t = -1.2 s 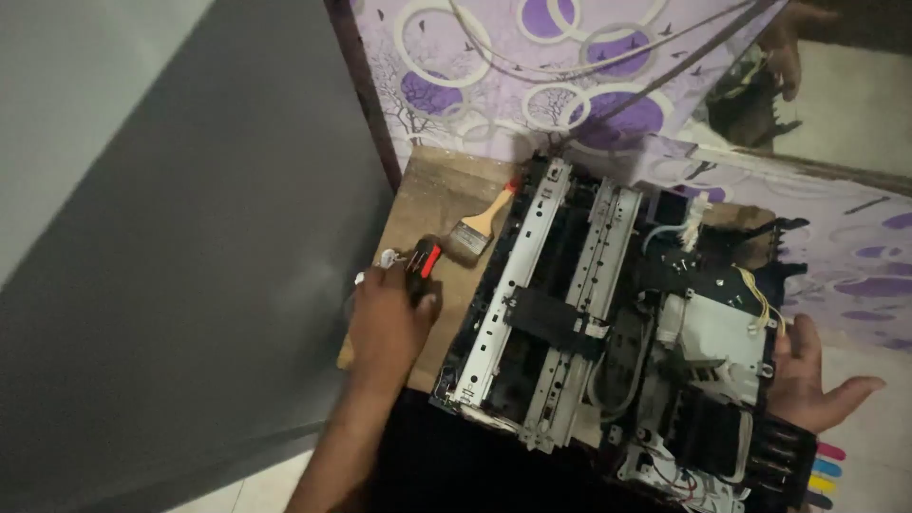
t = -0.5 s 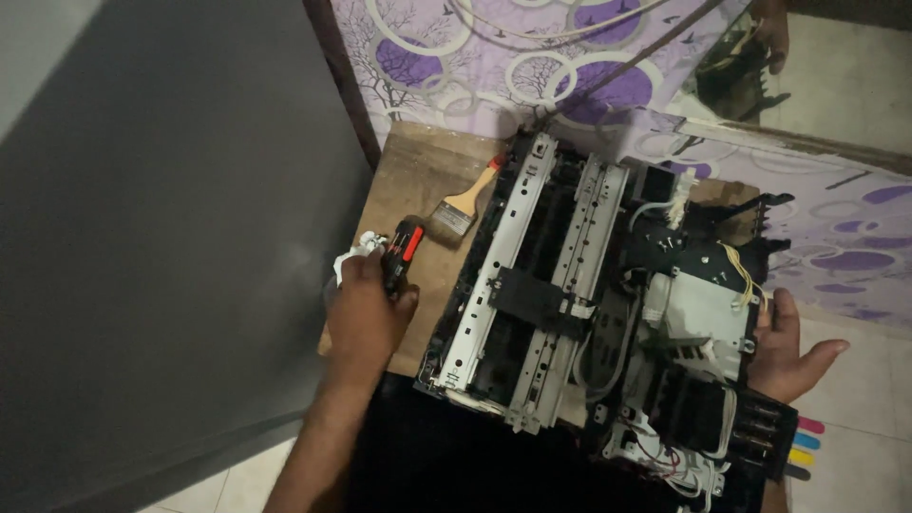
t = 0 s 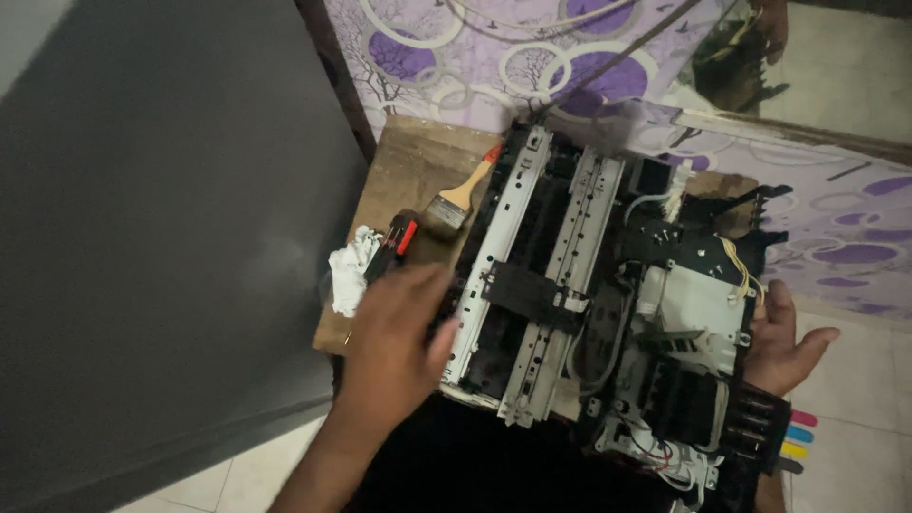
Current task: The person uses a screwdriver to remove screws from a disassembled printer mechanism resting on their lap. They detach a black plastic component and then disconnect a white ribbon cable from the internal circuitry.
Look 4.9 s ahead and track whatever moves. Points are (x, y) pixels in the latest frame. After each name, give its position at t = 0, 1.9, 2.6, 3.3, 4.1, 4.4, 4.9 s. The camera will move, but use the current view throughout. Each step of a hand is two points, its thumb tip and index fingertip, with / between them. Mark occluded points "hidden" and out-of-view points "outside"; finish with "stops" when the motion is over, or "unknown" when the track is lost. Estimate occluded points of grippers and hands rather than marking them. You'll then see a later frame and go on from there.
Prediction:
black and red multi-bit screwdriver: (389, 251) (389, 251) (388, 260) (370, 260) (544, 370) (569, 388) (724, 377)
black plastic printer carriage piece: (530, 295) (519, 371) (508, 359) stops
left hand: (454, 322)/(449, 274) (499, 384)/(512, 343) (390, 299)/(367, 264) (363, 283)/(363, 278) (511, 419)/(563, 428) (546, 470)/(569, 431) outside/(608, 423)
right hand: (831, 335)/(771, 286) (771, 421)/(782, 360) (759, 476)/(741, 428) outside (495, 512)/(495, 510) outside/(495, 488) outside/(628, 512)

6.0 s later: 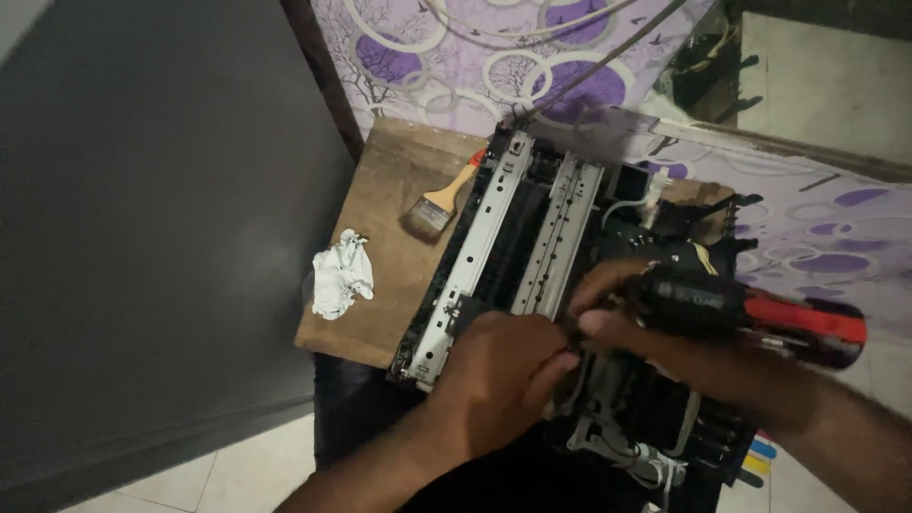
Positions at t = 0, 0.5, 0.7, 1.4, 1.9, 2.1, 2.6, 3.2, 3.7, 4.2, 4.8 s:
black and red multi-bit screwdriver: (727, 312) (676, 254) (667, 251) (625, 253) (633, 250) (666, 244) (638, 253) (618, 257) (634, 258) (469, 303) (370, 264)
black plastic printer carriage piece: (477, 316) (483, 321) (485, 322) (490, 326) stops
left hand: (572, 358)/(553, 372) (545, 349)/(542, 336) (545, 373)/(536, 344) (551, 381)/(539, 395) (548, 382)/(533, 399) (550, 389)/(536, 406) (544, 382)/(533, 393) (546, 378)/(533, 391) (556, 369)/(537, 394) (446, 355)/(475, 307) (387, 298)/(364, 297)
right hand: (583, 323)/(571, 306) (571, 317)/(578, 314) (587, 309)/(593, 304) (565, 315)/(573, 314) (574, 311)/(579, 309) (595, 304)/(600, 300) (575, 311)/(581, 302) (563, 316)/(574, 312) (584, 322)/(587, 308) (448, 397)/(439, 377) (589, 337)/(584, 331)

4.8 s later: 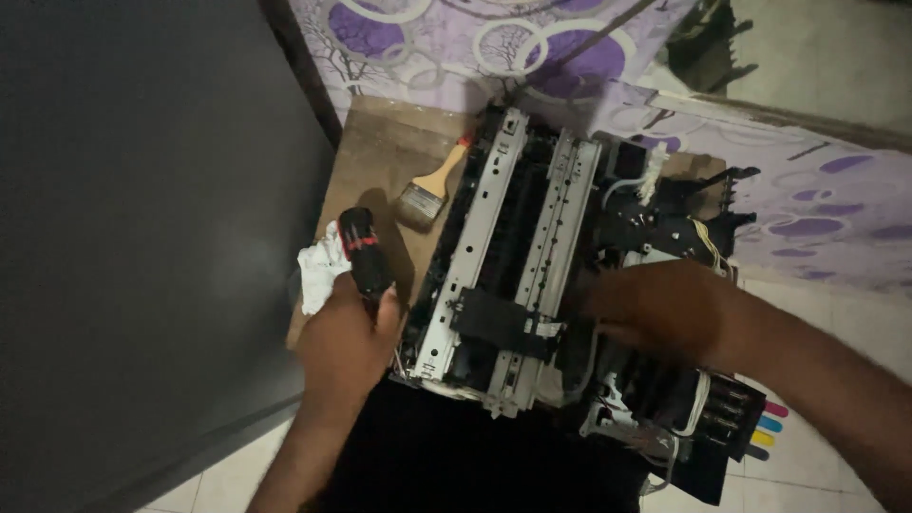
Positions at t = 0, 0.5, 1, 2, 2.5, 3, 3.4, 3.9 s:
black and red multi-bit screwdriver: (366, 259) (386, 267) (389, 262) (387, 269) stops
left hand: (389, 295)/(363, 294) (389, 300)/(363, 283) (389, 300)/(356, 272) (559, 376)/(548, 392) (558, 372)/(542, 376) (556, 368)/(546, 379) (560, 366)/(539, 378) (556, 367)/(538, 372)
right hand: (602, 325)/(594, 318) (577, 332)/(545, 320) (572, 336)/(559, 333) (583, 335)/(567, 333) (582, 328)/(584, 330) (575, 329)/(585, 330) (561, 339)/(581, 332) (569, 337)/(572, 337)

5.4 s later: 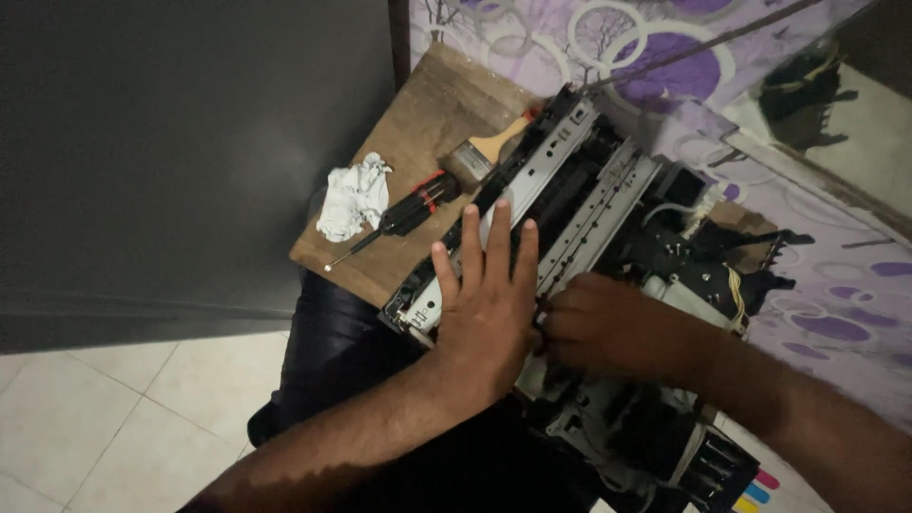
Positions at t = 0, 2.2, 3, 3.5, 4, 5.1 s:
black and red multi-bit screwdriver: (412, 209) (413, 196) (450, 292) (482, 295) (475, 317) (365, 297)
left hand: (525, 329)/(528, 223) (386, 199)/(440, 205) (444, 311)/(482, 245) (496, 318)/(513, 283) (470, 303)/(510, 294) (374, 306)/(408, 244)
right hand: (543, 351)/(547, 338) (445, 448)/(464, 390) (491, 409)/(473, 409) (475, 401)/(475, 373) (506, 363)/(506, 345) (451, 435)/(445, 421)

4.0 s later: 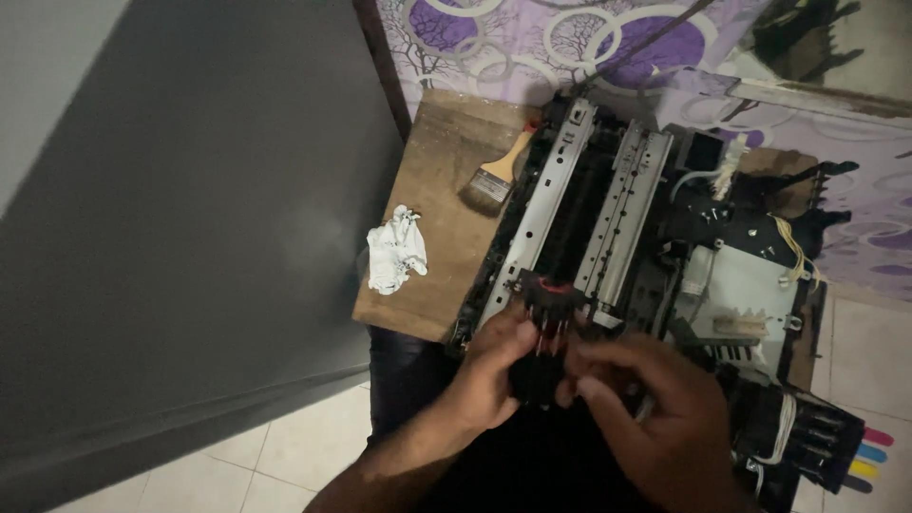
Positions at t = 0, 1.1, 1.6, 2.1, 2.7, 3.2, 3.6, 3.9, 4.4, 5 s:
black and red multi-bit screwdriver: (543, 342) (446, 347) (551, 328) (653, 404) (867, 464) (803, 306) (784, 283) (777, 278) (745, 290) hidden
black plastic printer carriage piece: (568, 309) (568, 309) (568, 309) (568, 309) (568, 309) (554, 312) (550, 305) (554, 305) (553, 307) (564, 310)
left hand: (536, 330)/(569, 312) (462, 366)/(472, 301) (546, 304)/(580, 280) (641, 394)/(680, 401) (533, 359)/(541, 308) (526, 308)/(552, 279) (521, 282)/(529, 291) (519, 291)/(537, 293) (524, 289)/(537, 293) (535, 301)/(555, 285)
right hand: (585, 379)/(580, 362) (550, 456)/(541, 443) (559, 451)/(564, 422) (580, 456)/(591, 446) (845, 401)/(800, 335) (682, 347)/(629, 342) (663, 326)/(622, 318) (655, 325)/(618, 317) (616, 324)/(600, 326) (606, 299)/(599, 320)

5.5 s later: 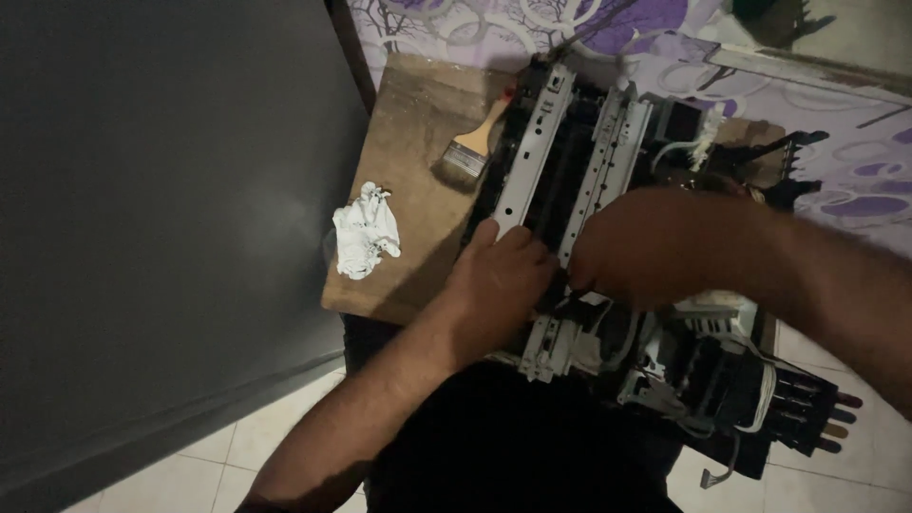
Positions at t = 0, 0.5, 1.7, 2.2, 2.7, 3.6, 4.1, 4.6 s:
black and red multi-bit screwdriver: hidden hidden (771, 212) (828, 226) (803, 240) (798, 259) (795, 270) (746, 291)
left hand: (529, 283)/(535, 268) (535, 313)/(538, 273) (510, 298)/(542, 284) (522, 308)/(548, 289) (528, 306)/(558, 275) (531, 313)/(549, 264) (546, 288)/(553, 267) (532, 314)/(553, 265)
right hand: (590, 288)/(582, 300) (587, 292)/(573, 307) (677, 281)/(595, 296) (688, 275)/(600, 267) (670, 286)/(593, 277) (623, 303)/(594, 272) (624, 293)/(584, 274) (622, 280)/(584, 279)

